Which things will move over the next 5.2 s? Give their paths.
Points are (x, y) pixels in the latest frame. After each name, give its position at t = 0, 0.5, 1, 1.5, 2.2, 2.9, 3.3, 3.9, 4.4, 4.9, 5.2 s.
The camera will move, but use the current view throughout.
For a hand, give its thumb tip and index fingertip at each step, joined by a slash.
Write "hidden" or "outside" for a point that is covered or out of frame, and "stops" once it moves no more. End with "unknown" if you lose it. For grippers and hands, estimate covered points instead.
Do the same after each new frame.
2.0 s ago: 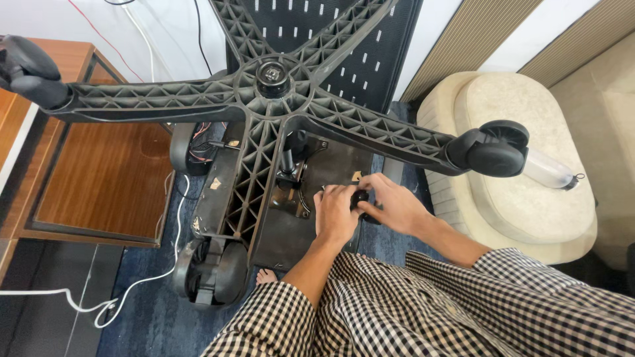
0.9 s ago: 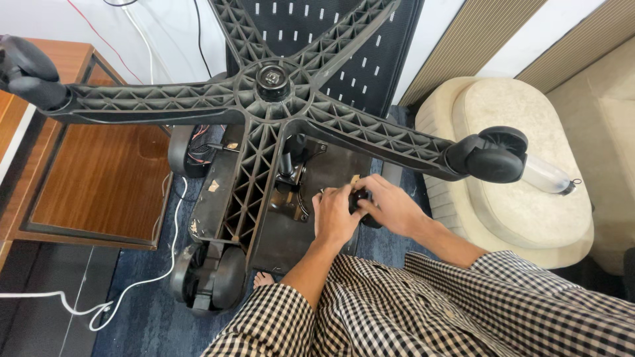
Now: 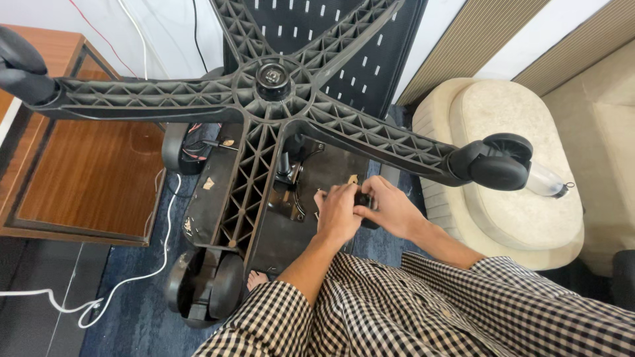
left hand: (359, 212)/(359, 192) (364, 206)/(359, 174) (370, 216)/(363, 192) (366, 216)/(360, 194) (368, 209)/(358, 178) (362, 211)/(355, 194) (363, 211)/(358, 192) (362, 207)/(358, 188) (367, 208)/(356, 178) stops

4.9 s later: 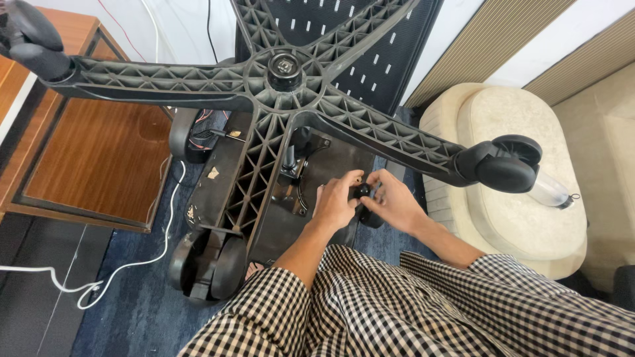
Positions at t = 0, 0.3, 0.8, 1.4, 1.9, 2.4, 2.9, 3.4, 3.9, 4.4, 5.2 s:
left hand: (357, 203)/(359, 174) (361, 205)/(357, 177) (361, 213)/(356, 192) (363, 208)/(355, 183) (365, 209)/(360, 187) (358, 205)/(362, 181) (359, 207)/(361, 184) (364, 210)/(359, 189) (361, 204)/(355, 183) (364, 208)/(360, 186) (365, 206)/(356, 181)

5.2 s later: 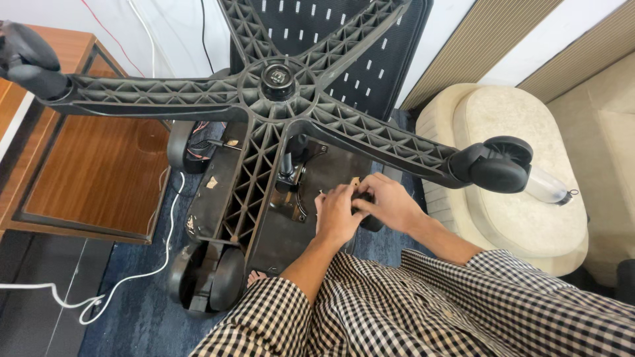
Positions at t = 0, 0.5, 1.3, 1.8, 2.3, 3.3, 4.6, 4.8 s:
left hand: (365, 211)/(356, 187) (356, 202)/(355, 180) (363, 208)/(358, 187) (359, 202)/(356, 178) (365, 205)/(360, 181) (369, 206)/(362, 191) (360, 206)/(355, 184) (361, 207)/(358, 185)

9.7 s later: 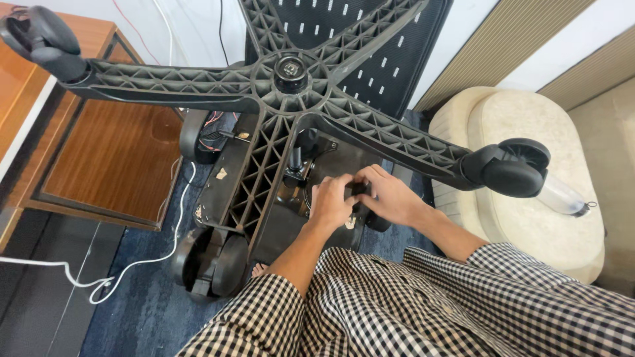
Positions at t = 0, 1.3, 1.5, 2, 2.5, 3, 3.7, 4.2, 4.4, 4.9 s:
left hand: (360, 197)/(354, 177) (363, 204)/(355, 183) (360, 202)/(355, 171) (363, 203)/(358, 186) (361, 206)/(356, 187) (365, 204)/(356, 185) (360, 205)/(354, 174) (360, 205)/(356, 187) (367, 212)/(360, 189) (357, 206)/(356, 186)

